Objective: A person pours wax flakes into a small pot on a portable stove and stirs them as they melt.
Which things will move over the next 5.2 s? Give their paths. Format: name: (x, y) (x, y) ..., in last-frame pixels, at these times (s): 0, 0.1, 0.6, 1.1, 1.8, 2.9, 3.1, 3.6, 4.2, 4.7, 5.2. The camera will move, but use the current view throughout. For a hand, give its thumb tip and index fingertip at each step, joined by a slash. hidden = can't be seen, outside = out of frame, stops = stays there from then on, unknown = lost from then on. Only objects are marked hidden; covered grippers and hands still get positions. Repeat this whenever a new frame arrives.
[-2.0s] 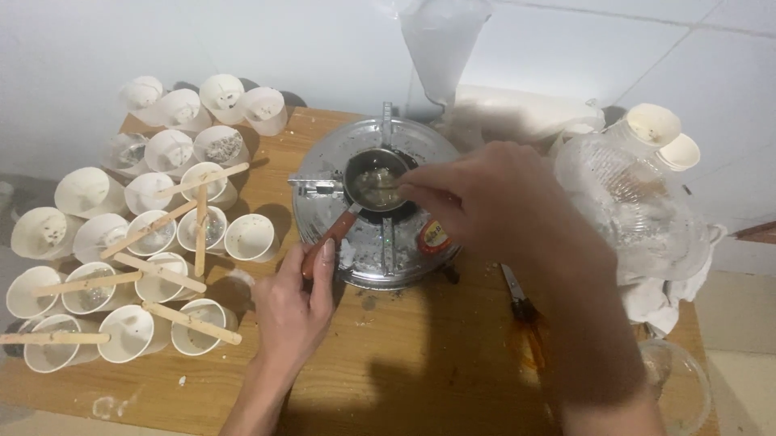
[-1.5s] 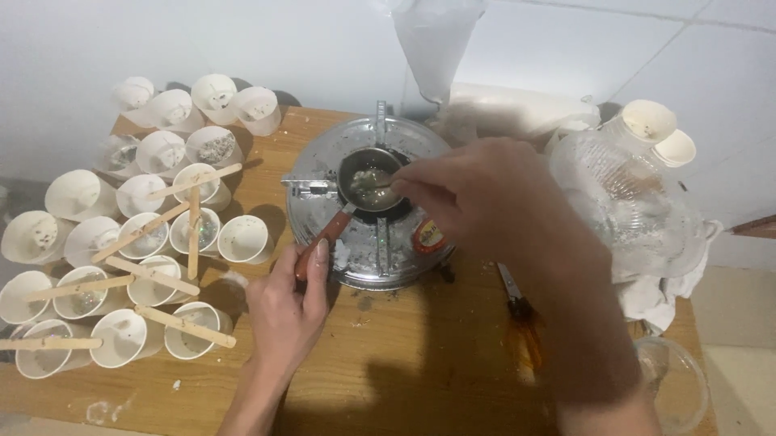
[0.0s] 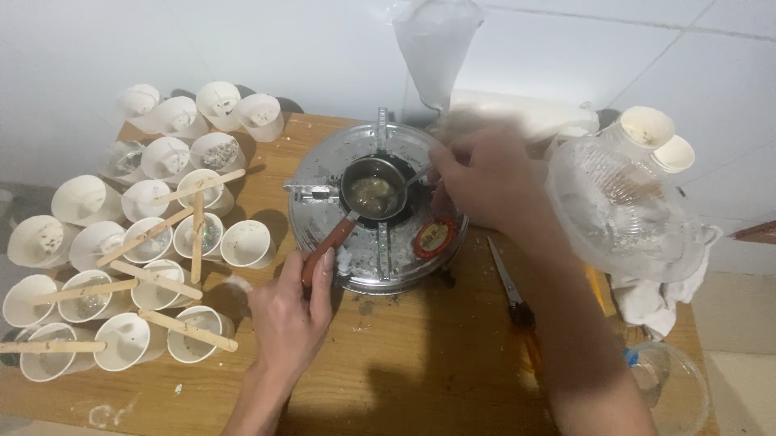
thin metal spoon: (415, 178) (415, 176) (399, 164) (403, 163) (417, 159) (401, 160) (387, 167) (388, 170) (379, 177) (383, 174) (387, 173)
right hand: (431, 149)/(430, 190) (428, 147)/(425, 182) (405, 160)/(415, 172) (416, 155)/(420, 161) (431, 138)/(445, 175) (415, 149)/(419, 163) (400, 171)/(406, 173) (403, 159)/(415, 179) (395, 174)/(408, 191) (395, 166)/(416, 183) (406, 162)/(415, 173)

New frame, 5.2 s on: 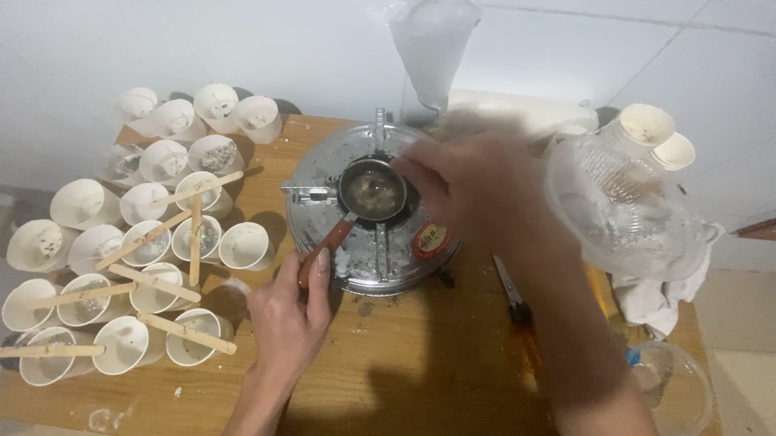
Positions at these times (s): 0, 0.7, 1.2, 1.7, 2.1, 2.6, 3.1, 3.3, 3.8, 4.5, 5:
small metal pot with wooden handle: (371, 193) (371, 192) (371, 192) (371, 193) (372, 193) (372, 192) (367, 173) (366, 166) (373, 180) (373, 190) (371, 197)
thin metal spoon: (384, 173) (374, 190) (375, 187) (382, 186) (381, 181) (386, 182) (397, 158) (399, 151) (399, 166) (390, 173) (390, 194)
left hand: (320, 260)/(319, 273) (320, 261)/(314, 271) (319, 261)/(315, 275) (320, 260)/(316, 276) (320, 260)/(315, 274) (320, 258)/(317, 272) (306, 238)/(314, 264) (299, 230)/(305, 263) (311, 239)/(313, 265) (312, 251)/(308, 273) (312, 251)/(311, 275)
right hand: (403, 162)/(412, 172) (390, 180)/(429, 202) (395, 180)/(423, 207) (405, 178)/(405, 190) (399, 179)/(409, 194) (403, 173)/(417, 190) (415, 153)/(414, 148) (414, 145)/(413, 136) (416, 150)/(451, 171) (409, 162)/(433, 171) (412, 196)/(433, 200)

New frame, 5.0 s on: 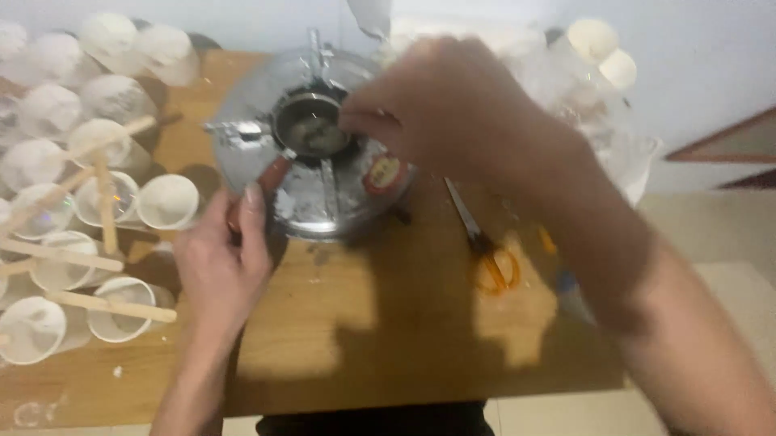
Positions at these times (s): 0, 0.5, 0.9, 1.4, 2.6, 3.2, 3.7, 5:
thin metal spoon: (331, 119) (344, 129) (341, 141) (340, 136) (340, 130) (327, 135) (321, 141) (324, 142)
left hand: (250, 194)/(253, 223) (251, 196)/(248, 219) (256, 198)/(249, 218) (260, 202)/(255, 215) stops
right hand: (356, 119)/(380, 124) (366, 134)/(363, 137) (359, 152)/(361, 137) (360, 153)/(359, 138) (363, 138)/(368, 132) (340, 153)/(348, 134) (334, 159)/(343, 146) (335, 161)/(342, 153)

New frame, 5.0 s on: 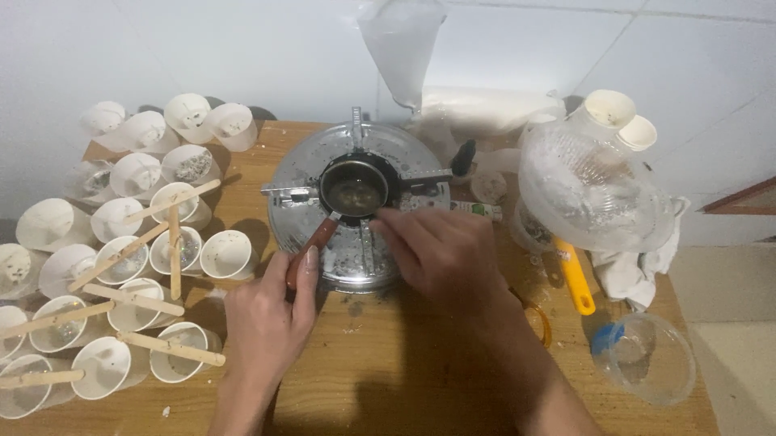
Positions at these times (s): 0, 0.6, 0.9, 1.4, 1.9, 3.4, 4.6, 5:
thin metal spoon: (366, 211) (380, 207) (366, 213) (376, 211) (382, 203) (370, 215) (379, 202) (386, 201)
right hand: (375, 228)/(380, 220) (397, 221)/(404, 217) (373, 240)/(377, 229) (387, 234)/(393, 225) (399, 218)/(405, 207) (379, 237)/(381, 224) (393, 213)/(401, 215) (401, 211)/(409, 210)

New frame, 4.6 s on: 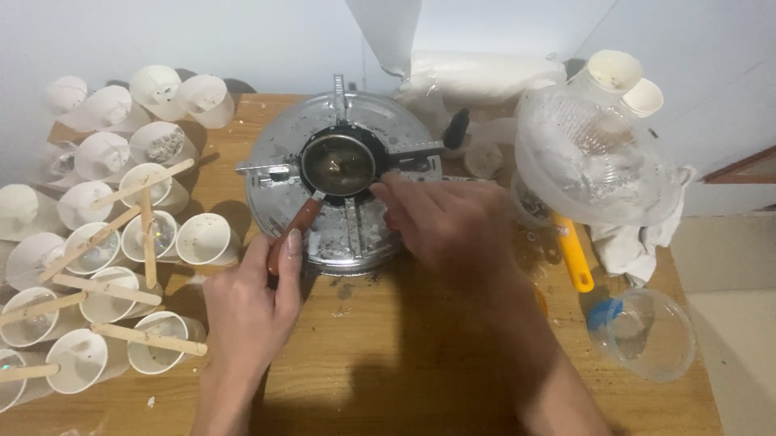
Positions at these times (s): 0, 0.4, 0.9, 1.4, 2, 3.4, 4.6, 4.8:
thin metal spoon: (361, 178) (369, 176) (365, 173) (358, 188) (375, 169) (349, 172) (369, 188) (370, 181)
left hand: (291, 244)/(282, 263) (292, 245)/(280, 267) (291, 244)/(282, 263) (288, 245)/(279, 261) (273, 236)/(276, 264) (290, 239)/(283, 262) (293, 245)/(282, 271) (293, 246)/(282, 270)
right hand: (377, 190)/(387, 192) (385, 187)/(394, 187) (391, 178)/(394, 191) (369, 208)/(376, 197) (393, 185)/(398, 179) (363, 174)/(371, 171) (382, 196)/(389, 209) (380, 194)/(389, 190)

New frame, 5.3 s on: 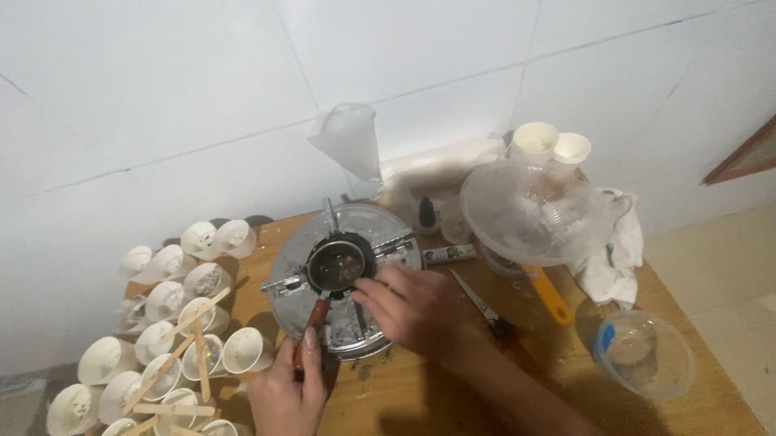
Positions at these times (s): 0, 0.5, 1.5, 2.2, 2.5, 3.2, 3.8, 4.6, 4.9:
thin metal spoon: (348, 281) (352, 280) (356, 273) (343, 283) (353, 276) (332, 278) (320, 261) (337, 258) (331, 262)
left hand: (311, 340)/(306, 356) (307, 342)/(307, 361) (311, 342)/(309, 352) (313, 343)/(307, 357) (315, 342)/(307, 360) (326, 344)/(316, 357) stops
right hand: (353, 291)/(362, 284) (363, 282)/(371, 286) (358, 277)/(374, 285) (346, 302)/(353, 290) (360, 285)/(366, 276) (343, 281)/(350, 281) (329, 258)/(350, 263) (347, 243)/(368, 251) (339, 256)/(357, 258)

